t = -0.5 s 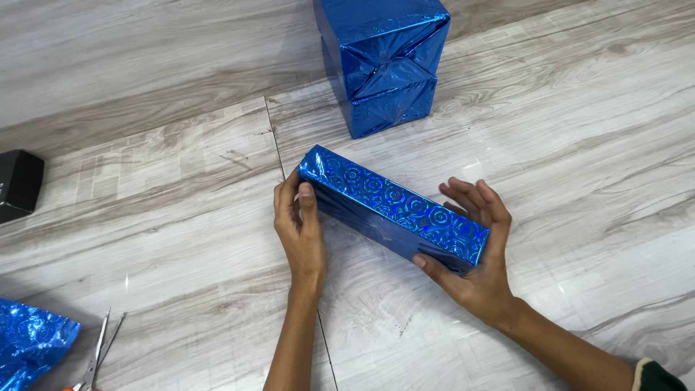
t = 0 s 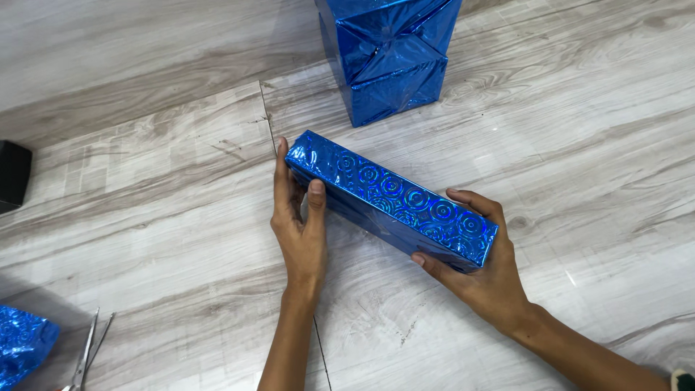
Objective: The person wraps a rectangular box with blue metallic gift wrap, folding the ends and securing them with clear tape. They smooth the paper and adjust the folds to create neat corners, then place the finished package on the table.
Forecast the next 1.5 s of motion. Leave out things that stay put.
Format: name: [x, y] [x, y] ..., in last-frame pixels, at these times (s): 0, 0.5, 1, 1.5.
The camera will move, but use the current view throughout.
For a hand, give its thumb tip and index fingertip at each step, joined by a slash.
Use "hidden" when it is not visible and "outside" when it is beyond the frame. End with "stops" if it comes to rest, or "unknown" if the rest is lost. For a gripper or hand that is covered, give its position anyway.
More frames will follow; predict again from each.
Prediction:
flat box wrapped in blue metallic paper: [389, 203] [423, 175] [437, 168] [436, 173]
left hand: [318, 180]/[282, 144] [353, 181]/[278, 147] [339, 183]/[317, 152] [345, 179]/[340, 185]
right hand: [415, 260]/[455, 192] [464, 221]/[505, 167] [488, 219]/[522, 157] [513, 213]/[527, 148]

